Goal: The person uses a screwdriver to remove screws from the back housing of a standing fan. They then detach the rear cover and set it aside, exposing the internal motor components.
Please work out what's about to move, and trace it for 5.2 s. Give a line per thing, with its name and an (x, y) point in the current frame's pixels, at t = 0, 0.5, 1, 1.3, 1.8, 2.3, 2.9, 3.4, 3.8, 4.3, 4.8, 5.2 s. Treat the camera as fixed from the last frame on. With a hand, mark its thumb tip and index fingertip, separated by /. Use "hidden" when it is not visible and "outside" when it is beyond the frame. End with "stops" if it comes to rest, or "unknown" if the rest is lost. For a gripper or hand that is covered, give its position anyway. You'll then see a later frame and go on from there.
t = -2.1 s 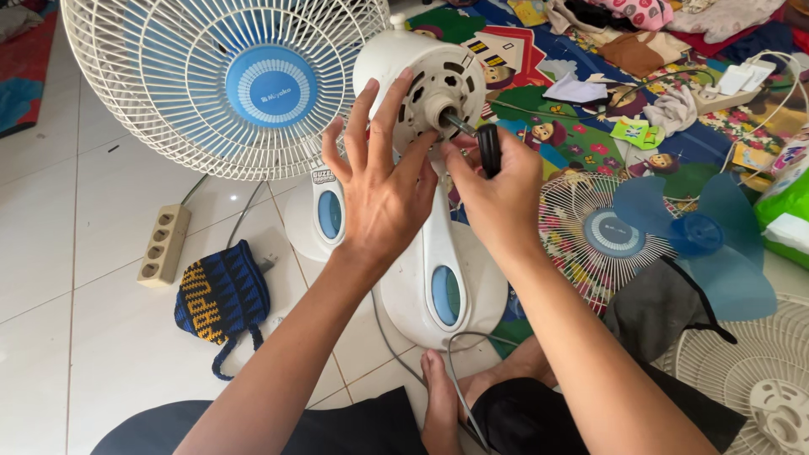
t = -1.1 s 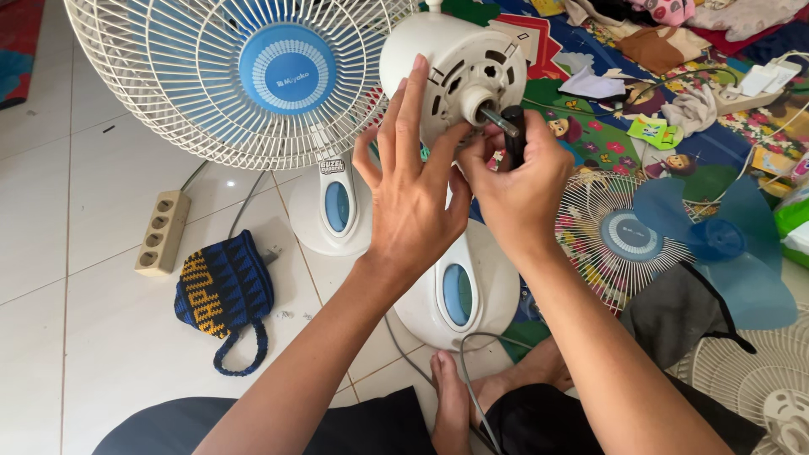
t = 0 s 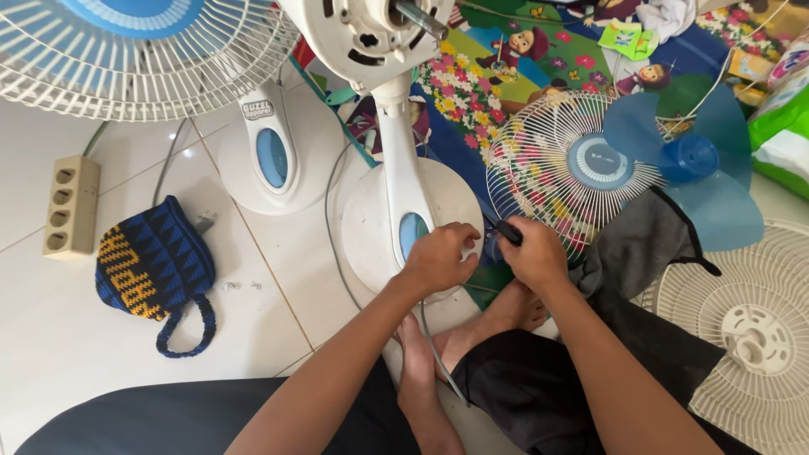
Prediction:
black-handled screwdriver: (507, 233) (517, 88) outside outside outside outside outside outside outside outside outside outside
white standing fan with bare motor housing: (377, 30) (377, 30) outside outside outside outside outside stops
left hand: (473, 257)/(475, 240) (294, 97)/(275, 58) (354, 60)/outside (344, 9)/outside outside outside (456, 91)/(452, 96) (379, 103)/(404, 128) outside outside outside outside
right hand: (499, 237)/(506, 235) (491, 103)/(506, 106) outside outside outside outside outside outside outside outside outside (413, 45)/outside

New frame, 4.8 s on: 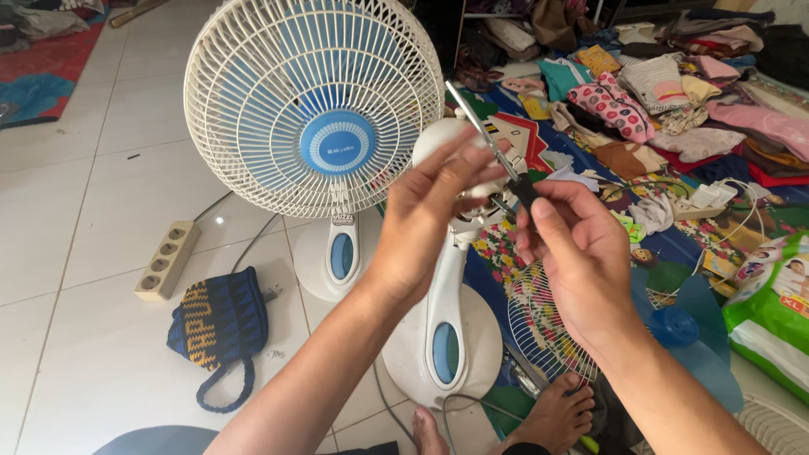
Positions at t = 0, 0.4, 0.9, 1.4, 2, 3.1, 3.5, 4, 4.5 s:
black-handled screwdriver: (517, 185) (504, 203) (510, 203) (512, 209) (515, 203) (500, 208) (499, 205) (489, 175) (489, 199)
white standing fan with bare motor housing: (460, 162) (460, 162) (460, 162) (460, 162) (460, 162) (476, 169) stops
left hand: (468, 158)/(484, 136) (483, 182)/(496, 172) (496, 197)/(509, 189) (501, 212)/(512, 209) (480, 197)/(489, 169) (485, 215)/(473, 126) (486, 202)/(483, 130) (483, 193)/(481, 132) (477, 186)/(482, 128)
right hand: (540, 207)/(530, 195) (521, 230)/(516, 199) (529, 223)/(525, 200) (531, 221)/(522, 206) (525, 228)/(522, 196) (511, 227)/(509, 202) (505, 226)/(508, 199) (498, 186)/(510, 182) (498, 222)/(502, 205)

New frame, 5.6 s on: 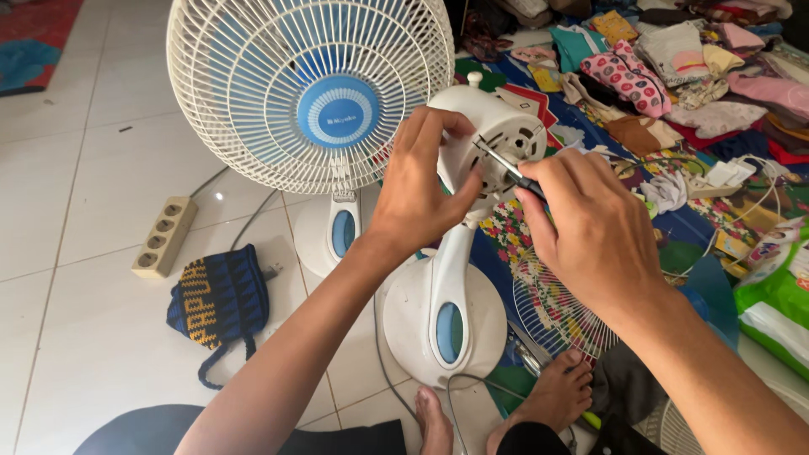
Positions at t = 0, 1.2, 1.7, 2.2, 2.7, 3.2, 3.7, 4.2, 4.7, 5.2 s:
black-handled screwdriver: (522, 179) (566, 105) (555, 102) (574, 143) (581, 157) (584, 124) (580, 131) (573, 150) (602, 133) (584, 164)
white standing fan with bare motor housing: (488, 139) (490, 138) (491, 138) (505, 143) (496, 149) (495, 148) (489, 148) (497, 149) stops
left hand: (474, 173)/(463, 127) (499, 161)/(465, 132) (504, 150)/(464, 121) (517, 145)/(495, 93) (523, 140)/(526, 122) (523, 142)/(533, 123) (518, 143)/(528, 127) (525, 143)/(534, 126) (521, 147)/(533, 126) (516, 149)/(525, 123)
right hand: (521, 197)/(531, 171) (562, 110)/(560, 103) (528, 110)/(528, 119) (576, 146)/(564, 126) (573, 158)/(564, 142) (575, 134)/(569, 117) (570, 138)/(571, 131) (563, 150)/(565, 146) (607, 138)/(608, 130) (585, 169)/(580, 170)

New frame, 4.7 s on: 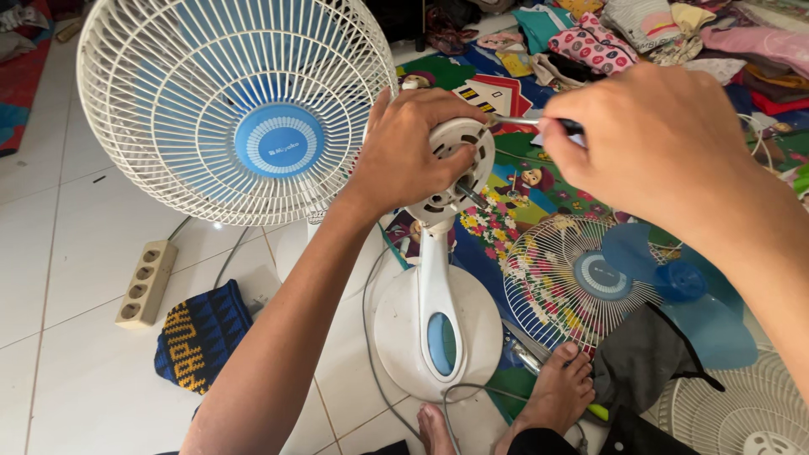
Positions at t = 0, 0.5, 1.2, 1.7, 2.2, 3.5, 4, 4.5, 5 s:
black-handled screwdriver: (551, 124) (538, 160) (546, 158) (522, 169) (520, 138) (507, 182) (493, 201) (485, 205) (533, 130)
white standing fan with bare motor housing: (440, 157) (443, 158) (443, 159) (445, 159) (452, 158) (451, 160) (453, 163) stops
right hand: (556, 130)/(558, 119) (538, 166)/(536, 166) (533, 155)/(533, 156) (516, 173)/(519, 159) (535, 149)/(520, 134) (495, 178)/(503, 172) (493, 158)/(485, 193) (493, 169)/(479, 204) (513, 134)/(498, 134)

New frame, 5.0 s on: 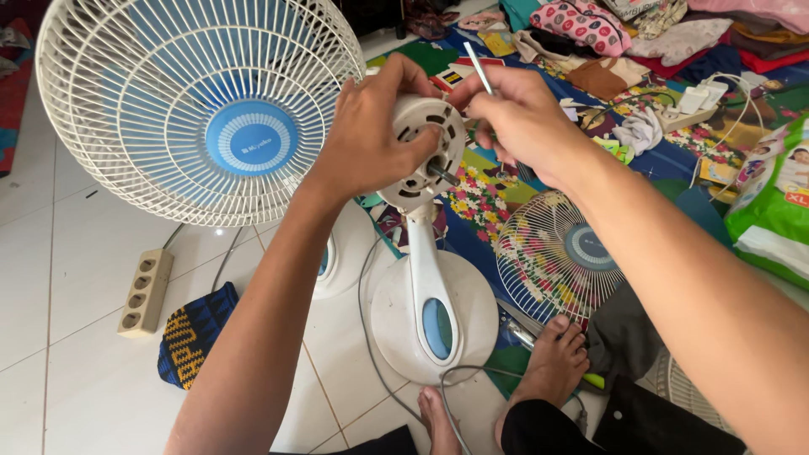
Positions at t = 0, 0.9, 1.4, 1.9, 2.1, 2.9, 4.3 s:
black-handled screwdriver: (493, 99) (465, 79) (493, 92) hidden hidden hidden (379, 146)
white standing fan with bare motor housing: (415, 142) (409, 135) (398, 128) (401, 132) (384, 137) (387, 146) (368, 129)
left hand: (435, 132)/(424, 96) (432, 129)/(424, 78) (374, 203)/(354, 92) (389, 207)/(382, 91) (386, 209)/(377, 91) (383, 221)/(361, 87) (380, 151)/(341, 139)
right hand: (473, 104)/(458, 106) (436, 83)/(439, 101) (459, 101)/(460, 108) (380, 154)/(438, 65) (347, 188)/(407, 78) (379, 103)/(443, 92) (383, 151)/(407, 152)

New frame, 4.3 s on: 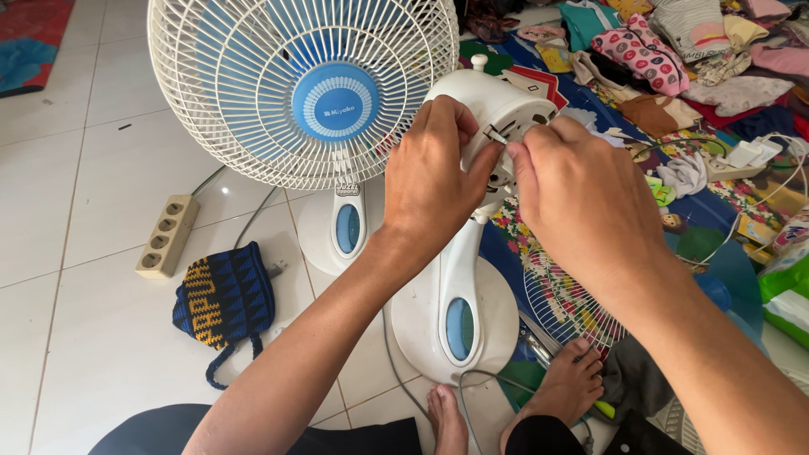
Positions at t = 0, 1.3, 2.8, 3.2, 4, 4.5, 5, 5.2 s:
black-handled screwdriver: (508, 143) (512, 149) (482, 28) (468, 45) (445, 77) (437, 102) (441, 91) (418, 86)
white standing fan with bare motor housing: (490, 126) (491, 132) (483, 144) stops
left hand: (495, 149)/(464, 130) (495, 150)/(465, 132) (484, 111)/(481, 114) (470, 95)/(475, 96) (470, 98)/(397, 38) (458, 99)/(408, 63) (460, 89)/(408, 51) (441, 84)/(386, 45)
right hand: (515, 148)/(531, 154) (507, 147)/(521, 150) outside (450, 46)/(461, 62) (502, 130)/(494, 102) (468, 196)/(500, 76) stops

